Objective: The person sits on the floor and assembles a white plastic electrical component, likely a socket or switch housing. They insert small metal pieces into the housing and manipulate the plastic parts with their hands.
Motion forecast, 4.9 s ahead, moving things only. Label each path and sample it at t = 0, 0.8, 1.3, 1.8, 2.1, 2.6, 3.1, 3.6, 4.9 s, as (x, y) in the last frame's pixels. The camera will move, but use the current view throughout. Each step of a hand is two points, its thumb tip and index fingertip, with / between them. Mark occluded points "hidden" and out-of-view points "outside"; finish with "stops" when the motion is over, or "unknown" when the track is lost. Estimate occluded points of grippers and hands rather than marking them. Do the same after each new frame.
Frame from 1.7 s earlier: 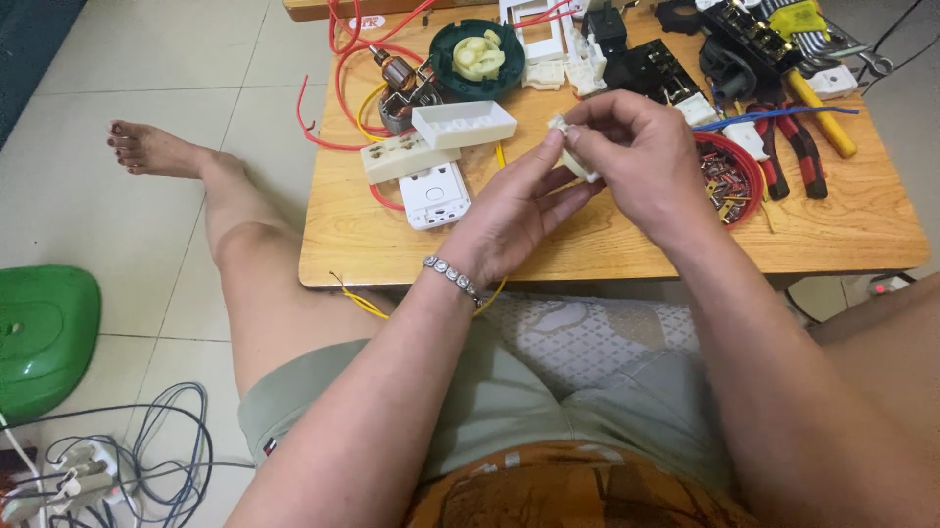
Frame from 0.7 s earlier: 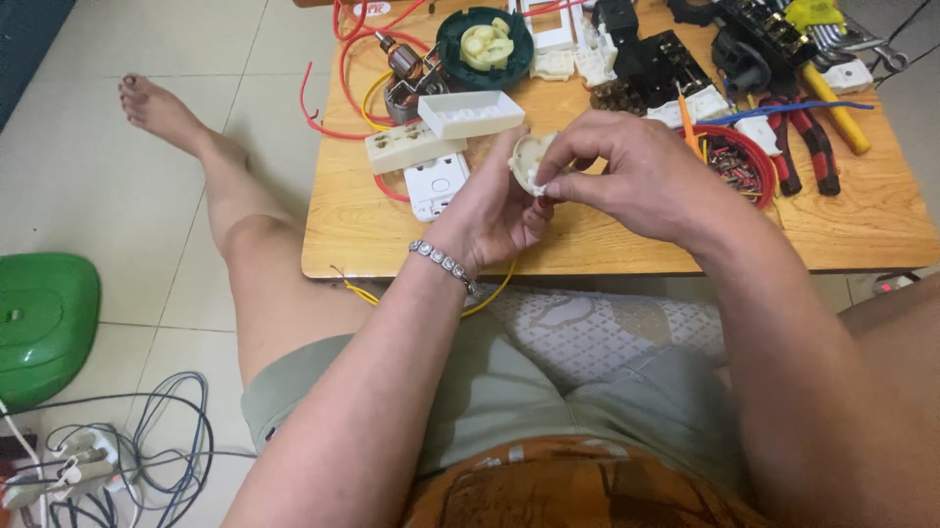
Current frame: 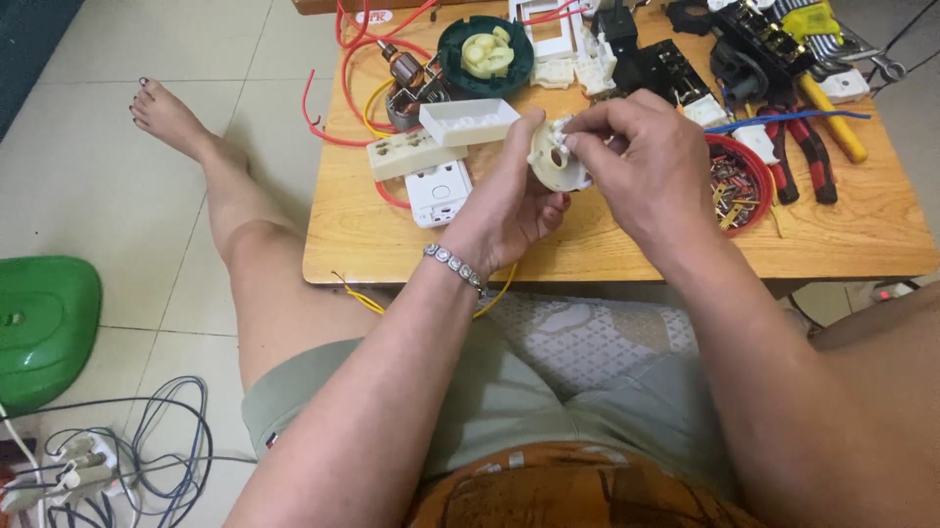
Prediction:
round white plastic disc: (557, 157) (565, 159) (560, 154) (544, 145) (562, 156) (534, 146) (556, 157) (561, 157) (567, 154)
small white tissue wad: (560, 135) (568, 132) (557, 137) (549, 172) (569, 139) (544, 169) (568, 163) (572, 151) (568, 180)
left hand: (534, 110)/(568, 158) (552, 111)/(576, 147) (554, 104)/(578, 139) (526, 102)/(559, 136) (553, 115)/(572, 146) (511, 107)/(546, 140) (533, 114)/(565, 151) (544, 113)/(569, 149) (568, 125)/(562, 123)
right hand: (576, 141)/(577, 135) (581, 140)/(585, 136) (565, 145)/(572, 139) (560, 172)/(562, 173) (576, 145)/(582, 141) (557, 176)/(553, 163) (582, 164)/(581, 157) (583, 149)/(582, 142) (580, 178)/(574, 171)

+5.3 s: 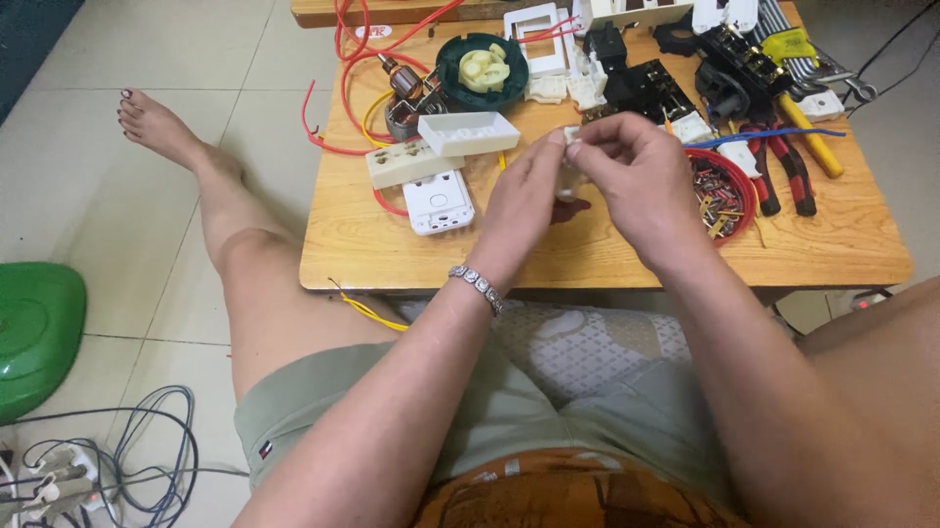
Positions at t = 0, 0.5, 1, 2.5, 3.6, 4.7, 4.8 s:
round white plastic disc: (567, 167) (563, 163) (574, 171) (569, 166) (536, 145) (550, 174) (553, 180)
small white tissue wad: (570, 141) (578, 157) (602, 154) (568, 144) (545, 163) (562, 188) (555, 200)
left hand: (573, 131)/(580, 137) (555, 141)/(576, 117) (536, 162)/(544, 116) (545, 142)/(578, 157) (488, 117)/(540, 136) (514, 149)/(546, 168) (521, 158)/(547, 178)
right hand: (574, 154)/(575, 142) (583, 173)/(586, 157) (597, 167)/(591, 143) (581, 134)/(581, 130) (553, 166)/(557, 160) (566, 197)/(560, 176) (563, 197)/(558, 182)

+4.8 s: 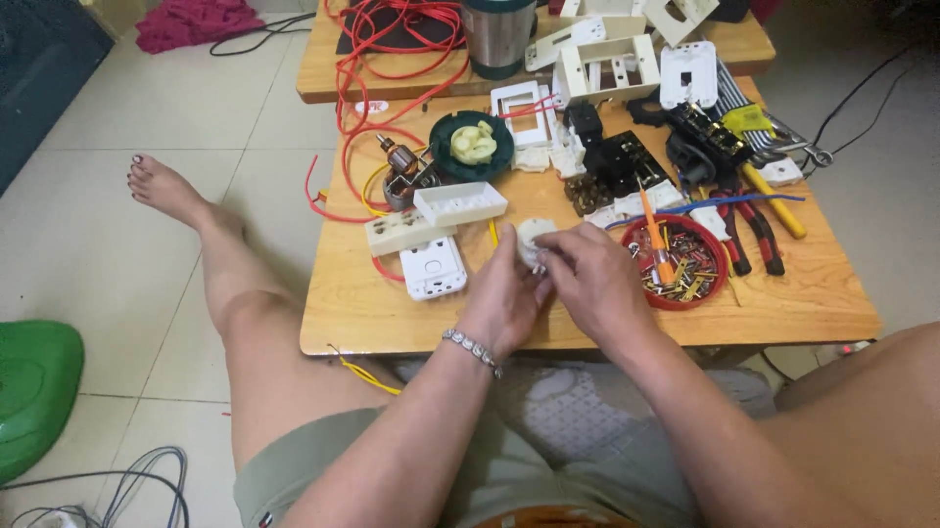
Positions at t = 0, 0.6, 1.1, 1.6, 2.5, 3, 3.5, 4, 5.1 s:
round white plastic disc: (536, 242) (536, 252) (537, 252) (542, 260) (554, 257) (540, 261) (540, 247) (542, 249) (534, 245)
small white tissue wad: (538, 263) (542, 262) (552, 268) (561, 257) (562, 238) (537, 250) (534, 261) (544, 273) (522, 266)
left hand: (506, 223)/(530, 238) (513, 236)/(539, 251) (509, 235)/(536, 252) (511, 233)/(538, 252) (533, 234)/(553, 254) (522, 222)/(554, 244) (517, 231)/(545, 244) (514, 227)/(538, 245) (500, 232)/(535, 241)
right hand: (544, 260)/(540, 246) (545, 271)/(531, 247) (551, 275)/(550, 264) (566, 260)/(564, 255) (566, 242)/(561, 229) (541, 253)/(539, 243) (536, 269)/(536, 265) (555, 266)/(558, 259) (531, 271)/(526, 260)

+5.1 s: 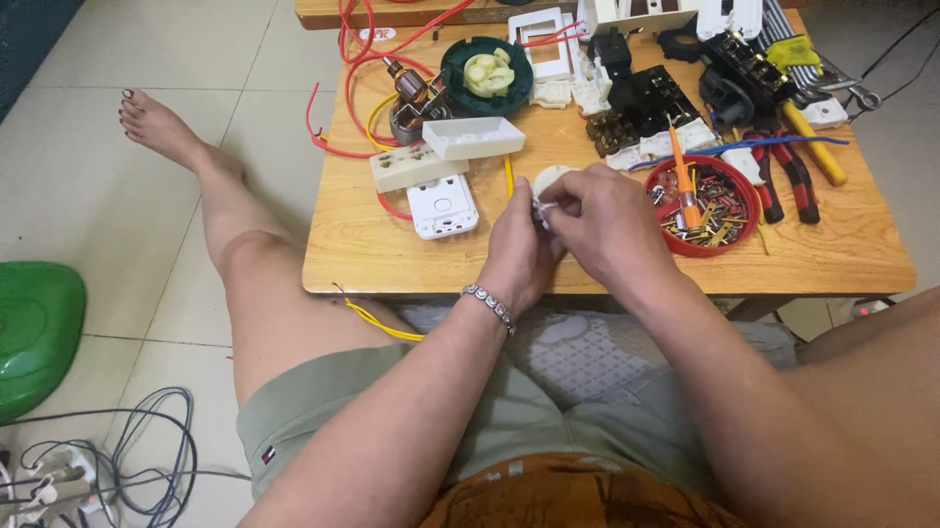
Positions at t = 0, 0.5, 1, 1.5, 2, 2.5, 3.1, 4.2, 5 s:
round white plastic disc: (552, 191) (561, 192) (562, 192) (563, 194) (568, 175) (580, 176) (583, 166) (566, 192) (584, 167)
small white tissue wad: (540, 211) (571, 214) (577, 208) (599, 172) (596, 162) (609, 150) (602, 157) (585, 189) (616, 148)
left hand: (516, 175)/(553, 187) (529, 169)/(555, 188) (532, 169)/(557, 186) (548, 175)/(557, 182) (552, 162)/(530, 160) (596, 172)/(562, 147) (602, 184)/(553, 136) (592, 217)/(540, 133) (570, 173)/(558, 157)
right hand: (550, 217)/(545, 205) (581, 209)/(576, 197) (592, 201)/(586, 193) (606, 169)/(613, 161) (594, 166)/(600, 138) (613, 147)/(620, 125) (603, 146)/(612, 130) (596, 190)/(594, 173) (615, 143)/(616, 128)

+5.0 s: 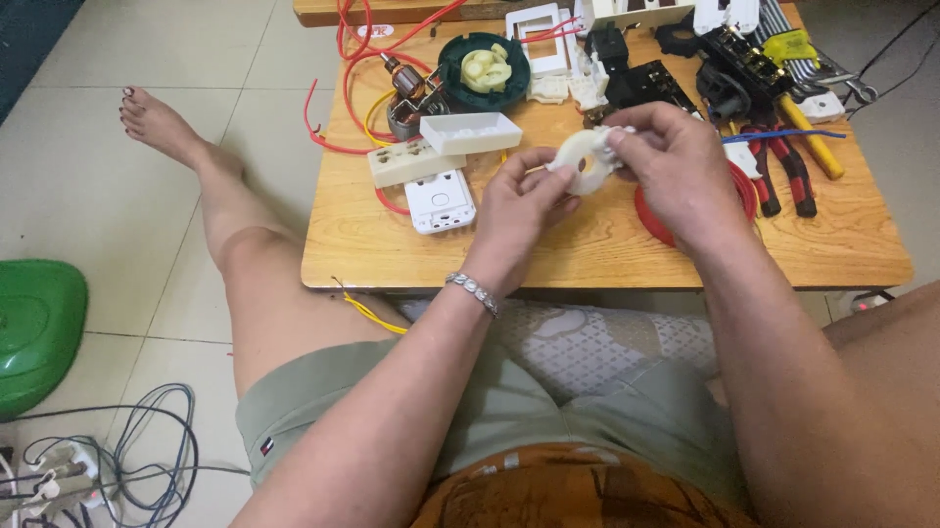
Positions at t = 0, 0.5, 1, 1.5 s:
round white plastic disc: (583, 163) (570, 171) (577, 170) (566, 177)
small white tissue wad: (615, 144) (567, 158) (581, 150) (609, 145)
left hand: (569, 169)/(557, 153) (574, 187)/(572, 163) (574, 193)/(568, 168) (566, 177)/(564, 164)
right hand: (614, 138)/(615, 124) (576, 154)/(576, 147) (595, 145)/(595, 140) (626, 135)/(617, 121)

